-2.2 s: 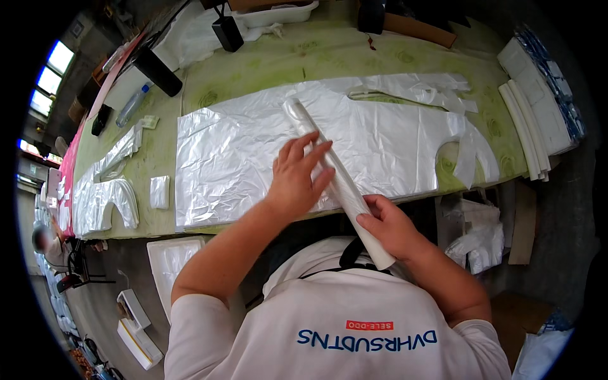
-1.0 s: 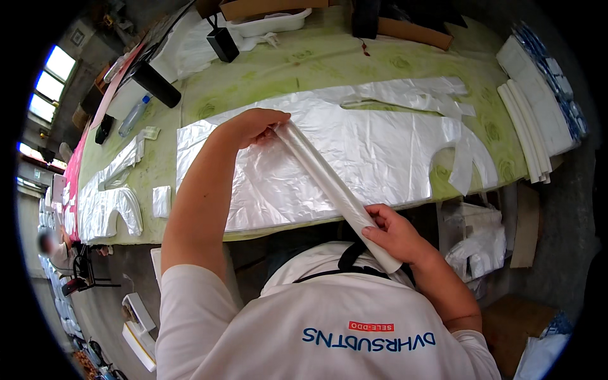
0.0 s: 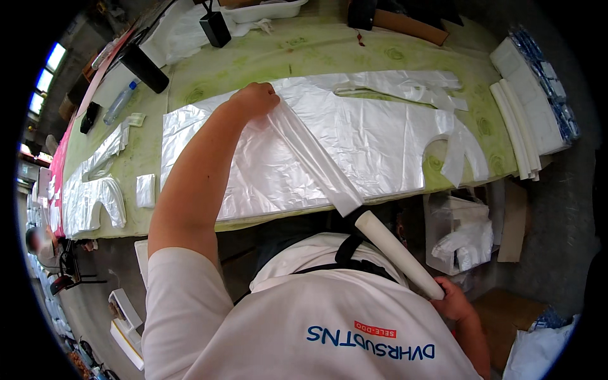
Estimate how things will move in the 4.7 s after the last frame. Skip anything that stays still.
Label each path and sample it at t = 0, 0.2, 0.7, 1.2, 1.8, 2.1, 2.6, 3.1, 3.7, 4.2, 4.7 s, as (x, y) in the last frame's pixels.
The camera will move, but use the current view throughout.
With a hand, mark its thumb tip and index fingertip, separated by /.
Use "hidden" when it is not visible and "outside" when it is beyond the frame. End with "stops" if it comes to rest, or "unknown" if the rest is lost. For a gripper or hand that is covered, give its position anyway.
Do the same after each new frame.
white foam tube: (401, 256) (409, 246) (339, 169) (360, 115) stops
thin white plastic apron: (314, 157) (317, 156) (309, 188) (306, 186) (306, 155) (306, 160) (321, 191) (323, 191) (329, 178) (332, 170) (331, 175)
left hand: (273, 98)/(268, 98) (270, 96)/(258, 76) (302, 223)/(328, 203) (308, 224)/(331, 210) (296, 187)/(274, 144) (314, 194)/(313, 145) (315, 233)/(334, 187) (296, 216)/(321, 189) (307, 190)/(309, 183) (315, 174)/(313, 149) (327, 223)/(330, 193)
right hand: (425, 306)/(429, 283) (428, 300)/(434, 276) (405, 208)/(403, 177) (379, 165)/(373, 134) (316, 176)/(323, 177) (316, 173)/(323, 172) (329, 222)/(333, 205) (347, 210)/(342, 194) (341, 198)/(343, 191) (344, 188)/(350, 187) (344, 184)/(345, 161)

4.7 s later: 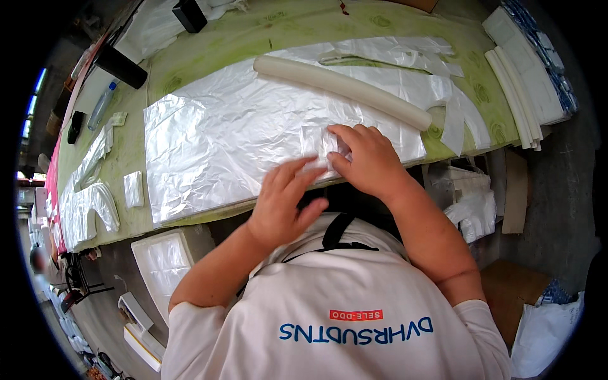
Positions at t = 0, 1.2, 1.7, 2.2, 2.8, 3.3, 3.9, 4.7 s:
white foam tube: (345, 86) (345, 86) (345, 86) (345, 86) (337, 111) (327, 137) (315, 143) (315, 143)
thin white plastic apron: (320, 150) (263, 212) (242, 206) (137, 189) stops
thin white plastic apron: (290, 123) (290, 123) (290, 123) (290, 123) (290, 123) (290, 123) (362, 115) (347, 118)
left hand: (321, 202)/(321, 169) (262, 222)/(243, 204) (232, 215)/(222, 196) (129, 191)/(129, 177) (238, 168)/(238, 151) (348, 164)/(355, 132) (386, 146)/(381, 135) (394, 89)/(370, 74)
right hand: (336, 159)/(335, 133) (271, 186)/(267, 159) (279, 176)/(275, 153) (314, 171)/(310, 158) (382, 166)/(388, 138) (344, 206)/(355, 167) (379, 200)/(378, 184) (391, 108)/(389, 75)

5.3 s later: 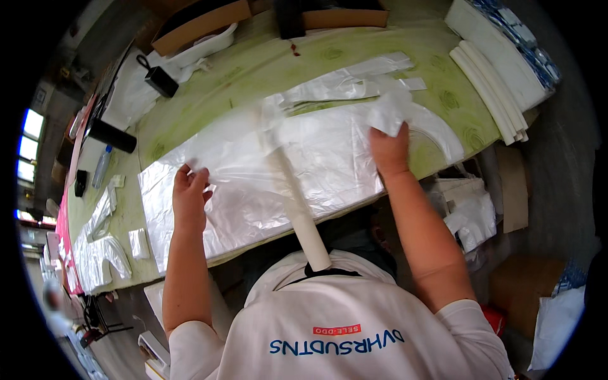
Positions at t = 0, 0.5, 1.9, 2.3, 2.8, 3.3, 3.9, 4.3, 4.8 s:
white foam tube: (290, 188) (290, 188) (255, 196) (249, 199) (249, 200) (243, 204) (183, 228) (162, 236) (208, 237)
thin white plastic apron: (257, 166) (246, 180) (239, 175) (232, 181) (235, 179) (220, 179) (184, 203) (164, 214) (210, 207)
left hand: (205, 170)/(196, 162) (269, 210)/(258, 178) (258, 226)/(253, 202) (255, 228)/(250, 204) (232, 227)/(216, 220) (235, 224)/(242, 198) (177, 254)/(165, 225) (176, 261)/(150, 243) (199, 262)/(195, 237)
right hand: (372, 123)/(382, 109) (323, 206)/(319, 189) (408, 82)/(428, 72) (299, 147)/(289, 118) (238, 225)/(218, 205) (245, 248)/(232, 242) (272, 267)/(259, 265) (276, 266)/(264, 265) (268, 264)/(259, 254)

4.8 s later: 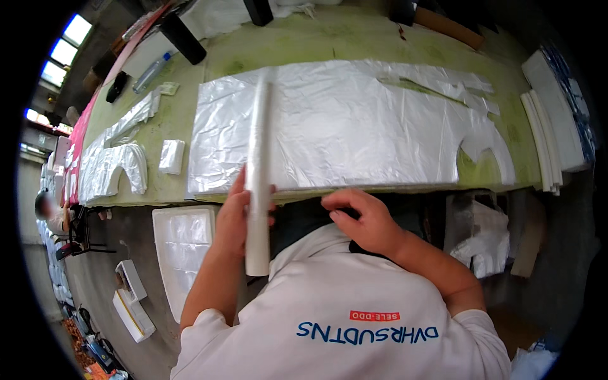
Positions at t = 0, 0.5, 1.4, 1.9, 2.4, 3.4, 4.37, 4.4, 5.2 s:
white foam tube: (258, 173) (299, 186) (348, 165) (372, 176) (372, 178) (441, 205) (386, 104) stops
thin white plastic apron: (259, 147) (301, 167) (341, 142) (364, 148) (365, 154) (358, 138) (342, 154) (342, 154) (337, 132)
left hand: (247, 193)/(247, 166) (308, 240)/(282, 190) (340, 212)/(337, 194) (314, 84)/(304, 76) (327, 95)/(320, 96) (355, 168)/(357, 114) (347, 219)/(372, 207) (347, 219)/(370, 207) (347, 180)/(349, 132)
right hand: (333, 216)/(327, 202) (304, 198)/(301, 199) (367, 187)/(356, 181) (392, 212)/(387, 199) (390, 213)/(389, 194) (452, 265)/(461, 238) (379, 189)/(364, 160) (374, 193)/(359, 163) (352, 159)/(363, 135)

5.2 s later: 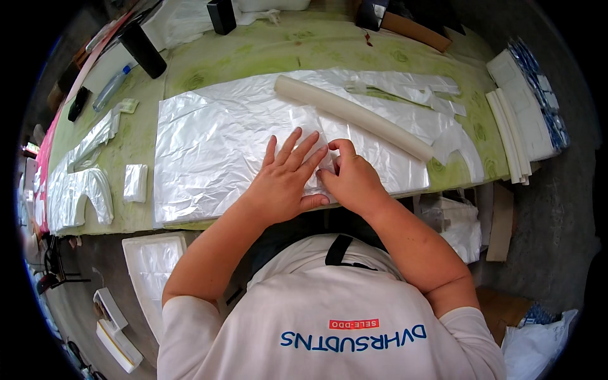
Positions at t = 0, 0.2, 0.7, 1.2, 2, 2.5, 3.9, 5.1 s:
white foam tube: (356, 115) (356, 115) (356, 115) (356, 115) (356, 115) (356, 115) (360, 127) (340, 166)
thin white plastic apron: (313, 152) (318, 161) (332, 176) (329, 164) (326, 164) (321, 232) (135, 181) (135, 181)
thin white plastic apron: (280, 123) (280, 123) (280, 123) (280, 123) (280, 123) (280, 123) (280, 123) (391, 159)
left hand: (321, 196)/(321, 147) (319, 211)/(327, 162) (311, 202)/(325, 179) (316, 181)/(305, 133) (323, 234)/(319, 218) (306, 226)/(309, 211) (251, 181)/(257, 171) (385, 155)/(380, 153)
right hand: (324, 174)/(334, 148) (331, 189)/(338, 162) (351, 199)/(348, 188) (340, 167)/(348, 170) (339, 171)/(335, 147) (330, 218)/(329, 202) (403, 184)/(405, 156) (406, 223)/(411, 213)

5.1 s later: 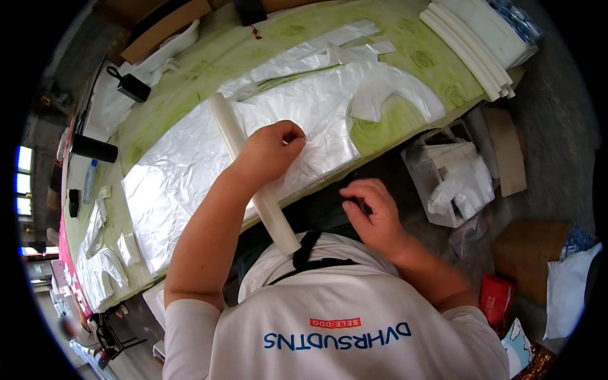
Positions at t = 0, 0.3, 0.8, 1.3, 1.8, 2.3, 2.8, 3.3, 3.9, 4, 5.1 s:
white foam tube: (253, 178) (253, 178) (253, 178) (253, 178) (253, 178) (253, 178) (253, 178) (243, 179) (228, 188) (216, 194) (166, 227)
thin white plastic apron: (309, 142) (305, 122) (292, 118) (286, 139) (215, 143) (186, 181) (195, 190) (196, 177) (176, 177) (170, 188) (142, 216)
left hand: (300, 142)/(298, 141) (303, 147)/(298, 144) (265, 77)/(264, 78) (307, 86)/(286, 74) (174, 136)/(174, 129) (203, 189)/(171, 160) (204, 228)/(207, 225) (240, 190)/(220, 157) (226, 192)/(224, 187) (225, 205)/(218, 189) (200, 248)/(181, 220)
right hand: (347, 205)/(346, 193) (326, 112)/(326, 86) (327, 108)/(323, 83) (326, 107)/(309, 87) (332, 104)/(331, 87) (337, 100)/(335, 84) (289, 208)/(276, 196) (273, 233)/(257, 220) (265, 177)/(255, 155) (260, 160)/(250, 134) (269, 242)/(255, 240)

